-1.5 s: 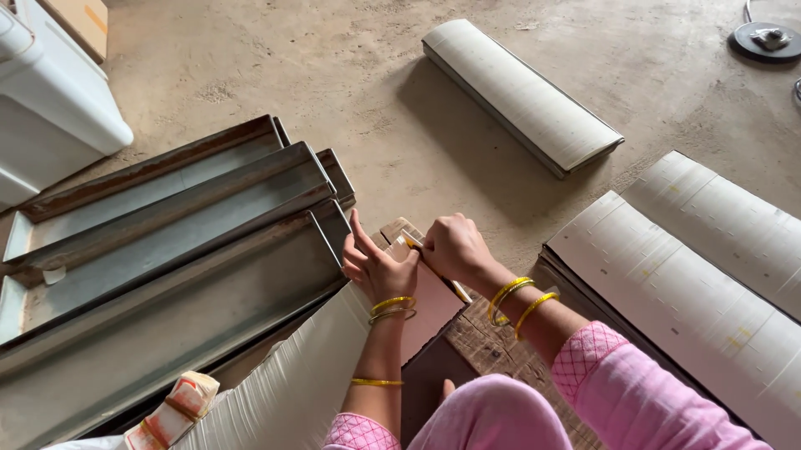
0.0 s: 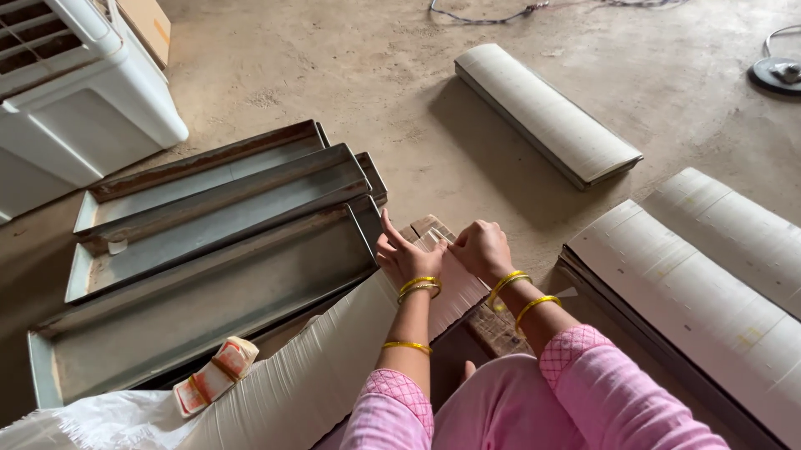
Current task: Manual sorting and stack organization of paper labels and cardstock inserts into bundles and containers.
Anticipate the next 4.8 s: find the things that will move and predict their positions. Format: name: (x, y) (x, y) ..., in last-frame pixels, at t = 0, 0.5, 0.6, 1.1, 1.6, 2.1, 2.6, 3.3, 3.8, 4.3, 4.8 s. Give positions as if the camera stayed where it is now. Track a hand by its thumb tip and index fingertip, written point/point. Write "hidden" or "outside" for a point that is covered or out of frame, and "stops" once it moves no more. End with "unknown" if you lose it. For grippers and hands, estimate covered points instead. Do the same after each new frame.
metal tray filled with white paper blanks: (319, 369) (323, 334) (324, 336) (335, 392) stops
grooved wooden block: (491, 328) (484, 303) (483, 302) (528, 264) (517, 286) stops
rubber-banded orange and white card bundle: (215, 376) (215, 376) (215, 376) (215, 376) (215, 376) (243, 374) outside outside outside outside outside
left hand: (443, 244)/(381, 209) (478, 247)/(463, 251) (478, 251)/(466, 249) (437, 263)/(426, 245) (429, 304)/(411, 265) (241, 394)/(215, 348) outside outside outside outside outside
right hand: (451, 245)/(456, 244) (473, 321)/(490, 248) (473, 333)/(490, 251) (529, 282)/(550, 248) (386, 245)/(390, 211) (397, 262)/(401, 242) (317, 428)/(275, 444) outside outside outside outside

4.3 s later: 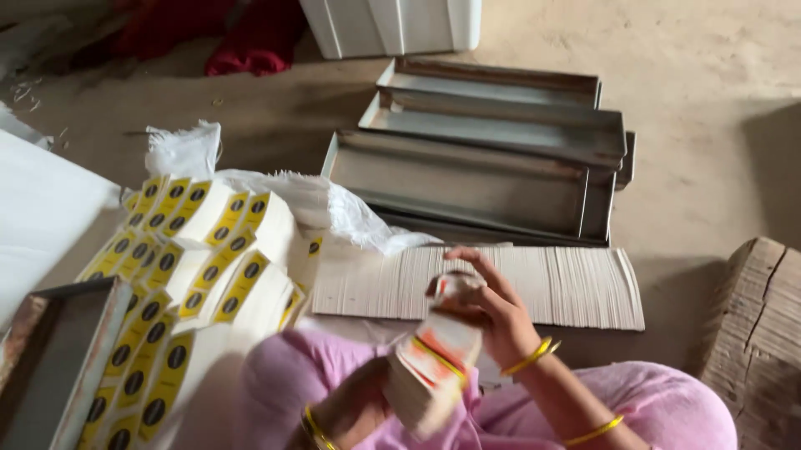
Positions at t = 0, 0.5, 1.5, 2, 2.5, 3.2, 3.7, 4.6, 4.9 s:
metal tray filled with white paper blanks: (482, 285) (482, 285) (482, 285) (482, 285) (495, 265) (506, 269) (489, 276) (496, 260) (496, 260)
rubber-banded orange and white card bundle: (436, 356) (429, 326) (373, 267) (450, 187) (319, 218) (388, 236) (401, 226) (512, 240) (570, 226)
left hand: (379, 367)/(419, 362) (435, 318)/(437, 305) (365, 247)/(377, 250) (441, 177)/(450, 182) (336, 231)/(305, 207) (381, 239)/(376, 209) (404, 222)/(397, 199) (498, 245)/(495, 216) (548, 242)/(552, 215)
right hand: (471, 300)/(446, 256) outside/(595, 405) (495, 347)/(497, 336) (585, 260)/(586, 249) (640, 256)/(651, 253) (649, 270)/(657, 280) (637, 265)/(649, 274) (714, 220)/(721, 212) (734, 212)/(740, 200)

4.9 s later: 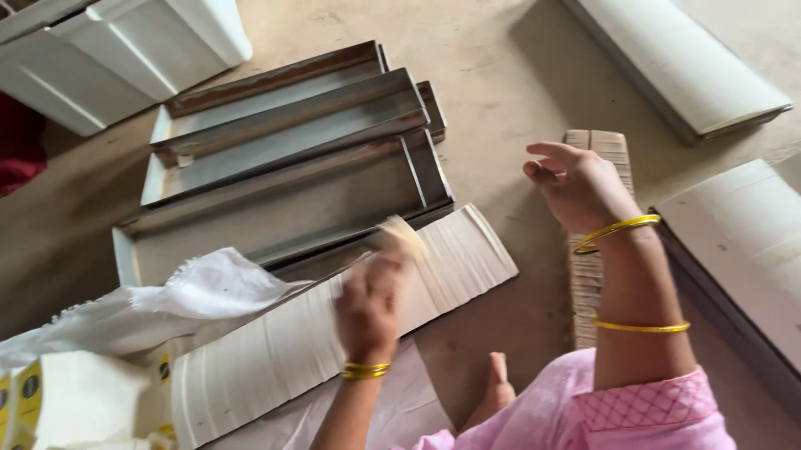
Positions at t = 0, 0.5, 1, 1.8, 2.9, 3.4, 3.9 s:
metal tray filled with white paper blanks: (332, 325) (332, 325) (332, 325) (332, 325) (332, 295) (325, 310) (350, 336)
rubber-banded orange and white card bundle: (390, 250) (444, 191) (469, 190) (533, 320) stops
left hand: (382, 274)/(367, 247) (450, 225)/(440, 195) (473, 207)/(469, 178) (454, 319)/(465, 293) (173, 384)/(155, 389) (165, 391)/(145, 395) (248, 341)/(247, 333)
right hand: (529, 169)/(532, 151) (540, 155)/(546, 137) (542, 150)/(553, 131) (463, 197)/(477, 181) (488, 217)/(502, 209) (475, 234)/(505, 194) (504, 224)/(526, 236)

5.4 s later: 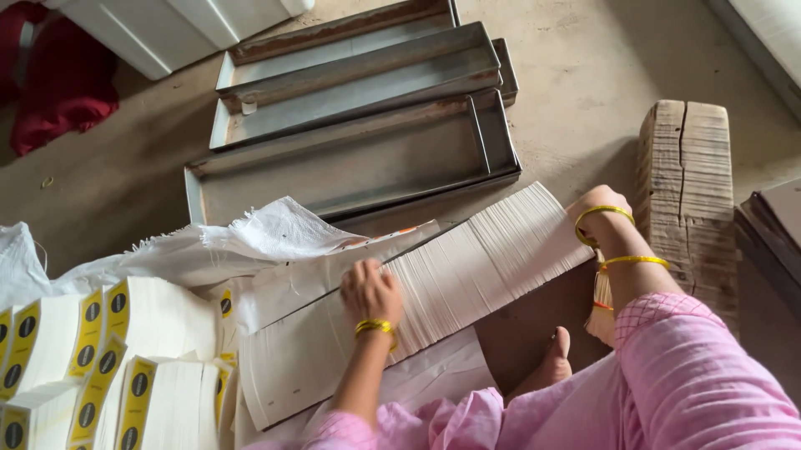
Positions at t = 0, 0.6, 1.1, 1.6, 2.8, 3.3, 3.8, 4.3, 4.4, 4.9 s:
metal tray filled with white paper blanks: (407, 304) (404, 310) (414, 297) (437, 301) hidden (435, 296) stops
thin stack of yellow-printed labels: (135, 406) (135, 406) (135, 406) (135, 406) (135, 406) (135, 406) (135, 406) (112, 384) (110, 383) (103, 406)
left hand: (382, 273)/(374, 268) (410, 262)/(398, 260) (463, 240)/(448, 230) (549, 239)/(516, 209) (160, 313)/(132, 305) (171, 367)/(148, 349) (148, 376)/(134, 373) (153, 374)/(131, 363) (151, 374)/(128, 364) outside
right hand: (567, 211)/(585, 213) (560, 212)/(579, 213) (554, 216)/(573, 212) (549, 214)/(571, 210) unknown

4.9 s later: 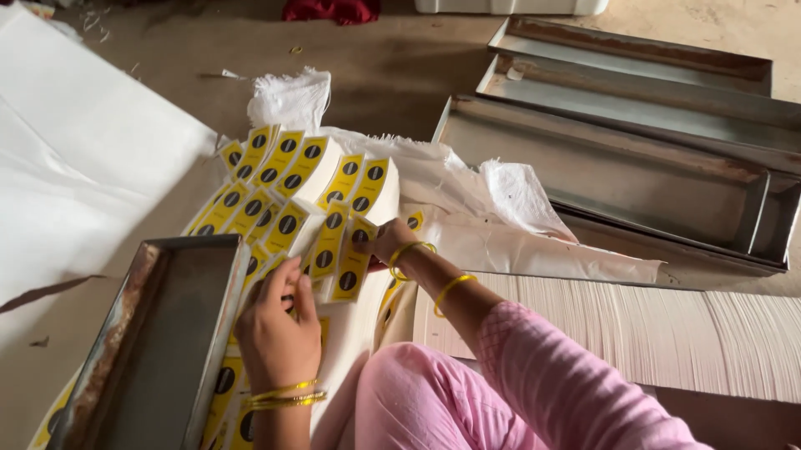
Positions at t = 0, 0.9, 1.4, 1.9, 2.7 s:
thin stack of yellow-printed labels: (354, 260) (423, 347) (404, 388) (412, 393) outside
left hand: (313, 280)/(306, 263) (379, 375)/(380, 365) (365, 440)/(358, 385) (395, 406)/(398, 390) outside
right hand: (353, 245)/(358, 249) (440, 373)/(450, 331) (430, 413)/(424, 395) (440, 423)/(436, 404) outside

